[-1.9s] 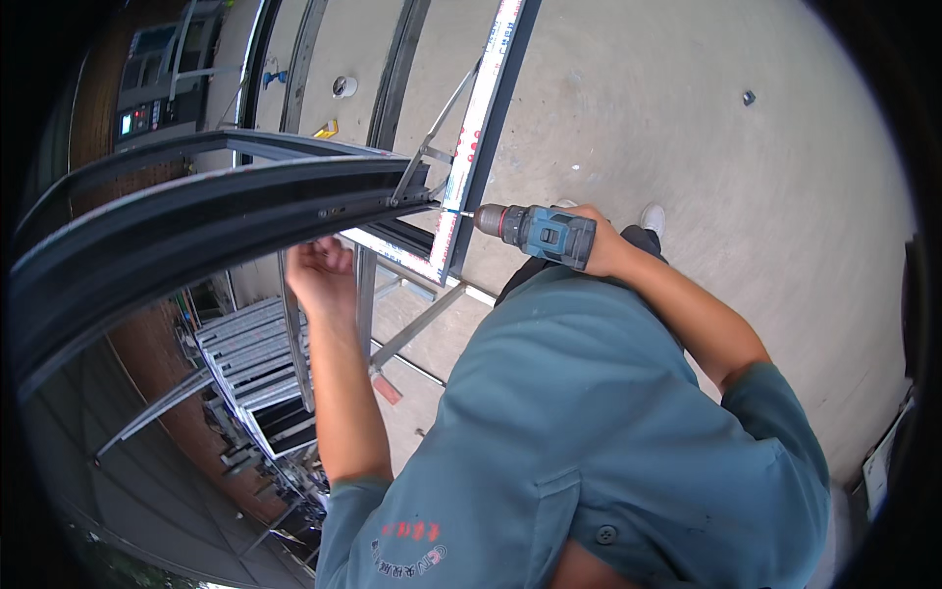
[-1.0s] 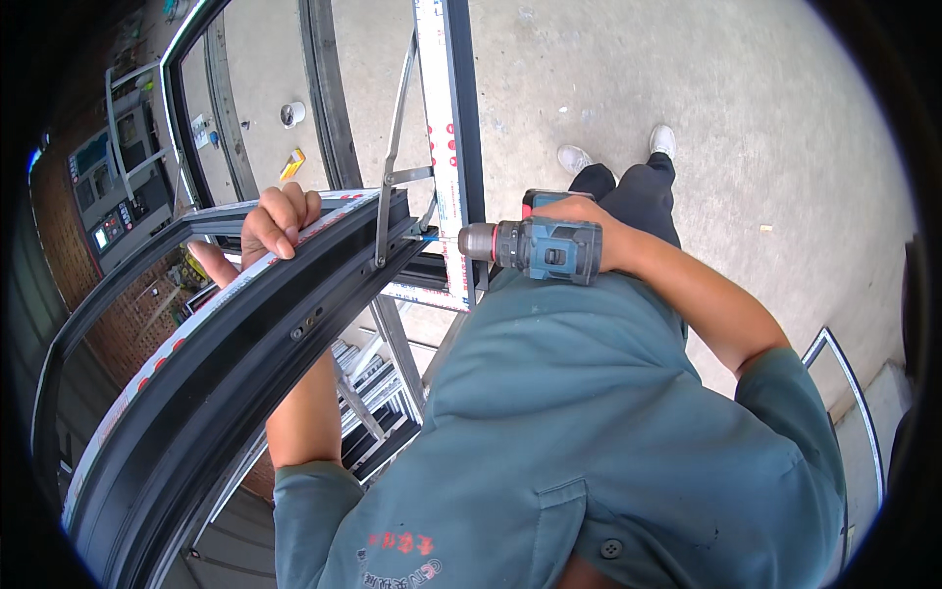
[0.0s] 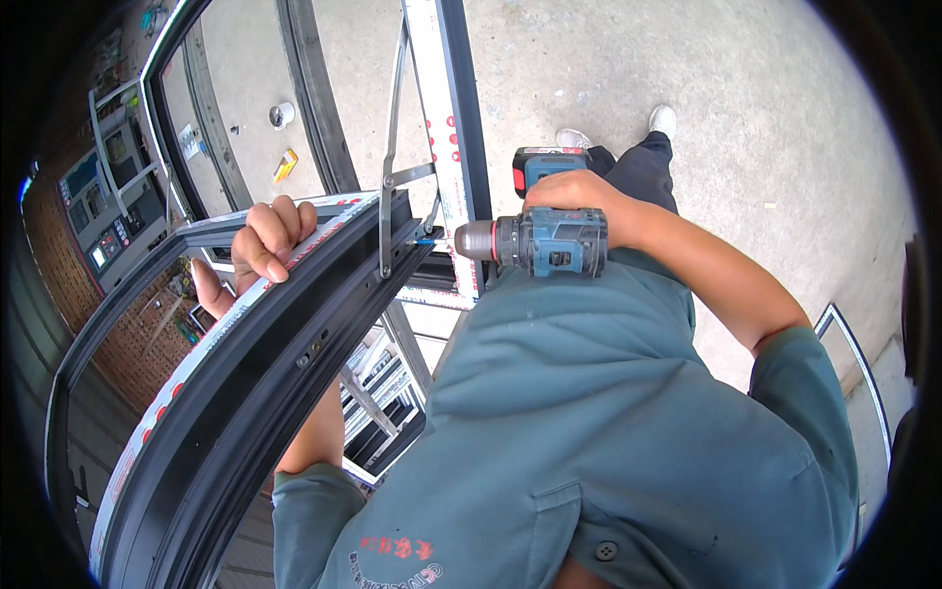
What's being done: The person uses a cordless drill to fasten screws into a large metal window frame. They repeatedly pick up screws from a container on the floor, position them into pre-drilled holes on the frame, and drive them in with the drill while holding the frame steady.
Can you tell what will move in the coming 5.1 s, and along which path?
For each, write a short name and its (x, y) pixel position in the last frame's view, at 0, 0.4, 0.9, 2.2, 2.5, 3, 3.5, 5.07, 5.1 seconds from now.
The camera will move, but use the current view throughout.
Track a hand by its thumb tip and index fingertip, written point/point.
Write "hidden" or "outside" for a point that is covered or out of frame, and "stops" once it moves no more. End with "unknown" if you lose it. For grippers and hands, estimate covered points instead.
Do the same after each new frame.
blue cordless drill: (548, 240) (544, 237) (546, 239) (643, 221) (653, 236) (681, 268) (691, 272) (556, 257) (555, 258)
small silver screw: hidden hidden hidden hidden hidden (538, 314) (546, 325) (382, 268) (381, 268)
left hand: (183, 268)/(283, 280) (185, 271)/(279, 281) (184, 269)/(279, 282) (517, 335)/(508, 316) (523, 320)/(509, 304) (532, 327)/(515, 308) (531, 328)/(530, 321) (222, 395)/(215, 328) (221, 397)/(215, 329)
right hand: (544, 236)/(537, 222) (542, 228)/(527, 214) (545, 239)/(531, 220) (646, 238)/(641, 224) (665, 250)/(651, 235) (695, 274)/(676, 262) (705, 279)/(687, 268) (555, 281)/(539, 256) (554, 281)/(537, 257)

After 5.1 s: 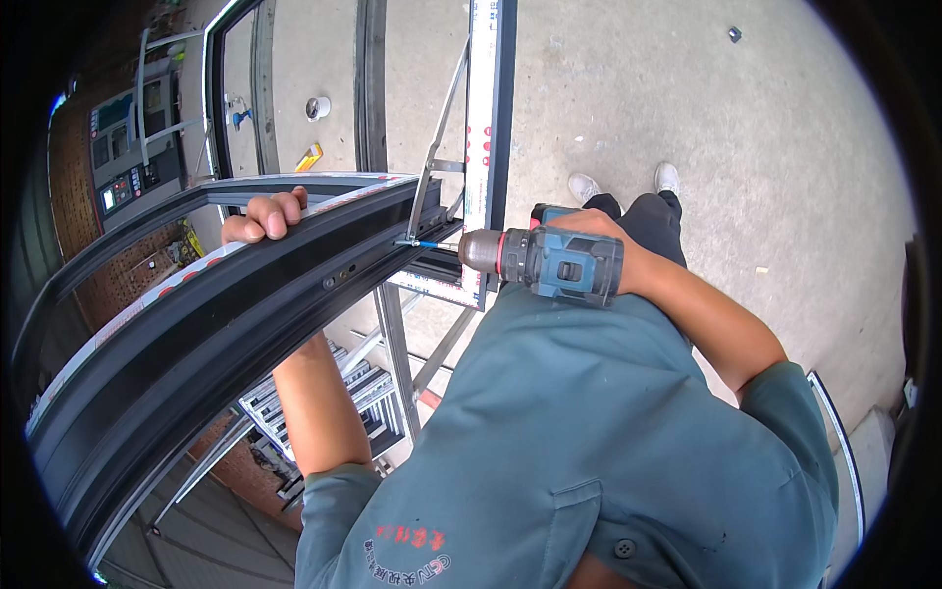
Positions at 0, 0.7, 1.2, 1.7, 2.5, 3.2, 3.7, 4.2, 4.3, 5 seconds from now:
blue cordless drill: (556, 261) (537, 260) (537, 266) (550, 261) (560, 245) (587, 235) (597, 272) (627, 262) (626, 261) (561, 247)
small silver screw: (403, 241) (398, 244) (398, 244) (401, 241) (409, 237) (436, 236) (442, 264) (470, 249) (473, 246) (443, 230)
left hand: (239, 297)/(257, 234) (250, 298)/(259, 240) (255, 315)/(257, 237) (259, 274)/(281, 217) (411, 252)/(429, 222) (439, 247)/(453, 238) (439, 273)/(452, 255) (457, 257)/(487, 240) (457, 253)/(485, 240) (350, 289)/(379, 267)
right hand: (552, 282)/(541, 257) (531, 272)/(513, 245) (536, 278)/(523, 251) (542, 277)/(543, 256) (554, 265)/(545, 243) (584, 255)/(555, 219) (608, 286)/(568, 237) (631, 276)/(605, 243) (629, 276)/(604, 244) (569, 264)/(554, 234)

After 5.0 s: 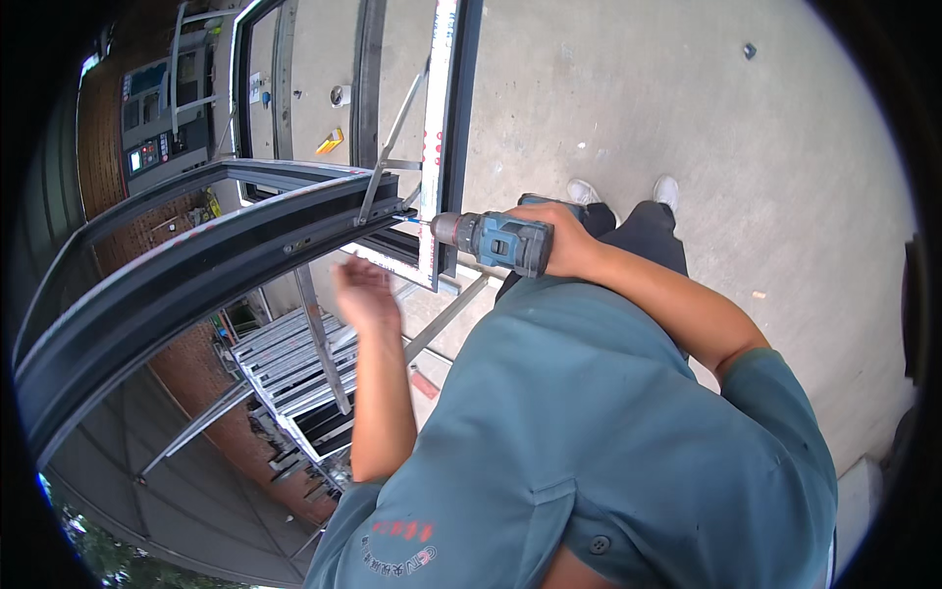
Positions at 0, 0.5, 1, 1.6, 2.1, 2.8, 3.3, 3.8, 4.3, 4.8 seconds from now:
blue cordless drill: (503, 240) (482, 247) (484, 250) (498, 252) (502, 256) stops
small silver screw: (397, 218) (378, 219) (378, 219) (380, 222) stops
left hand: (325, 262)/(352, 246) (179, 227)/(227, 170) (191, 201)/(256, 217) (191, 207)/(257, 213) (183, 233)/(239, 221) (183, 231)/(238, 222) (181, 233)/(235, 226) (182, 232)/(236, 228) (183, 237)/(237, 224) (185, 234)/(241, 223)
right hand: (511, 257)/(497, 228) (489, 266)/(479, 237) (489, 268)/(482, 242) (497, 266)/(486, 239) (500, 266)/(487, 239) (498, 267)/(484, 238) (497, 271)/(483, 240) (495, 270)/(489, 246) stops

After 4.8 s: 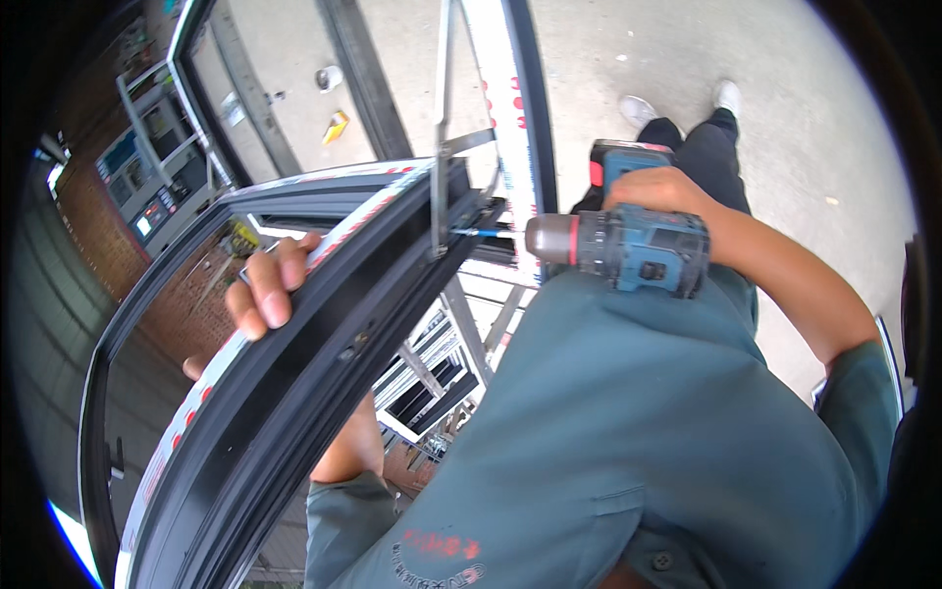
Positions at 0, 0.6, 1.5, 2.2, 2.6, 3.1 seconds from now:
blue cordless drill: (633, 246) (630, 243) (607, 222) (601, 229) (734, 114) (856, 158)
left hand: (190, 376)/(254, 347) (189, 379)/(248, 349) (186, 379)/(247, 349) (225, 360)/(247, 318) (225, 561)/(172, 543) outside/(161, 540)
right hand: (628, 253)/(615, 222) (625, 242)/(620, 218) (611, 216)/(595, 196) (610, 216)/(579, 196) (738, 127)/(733, 106) (843, 167)/(849, 145)

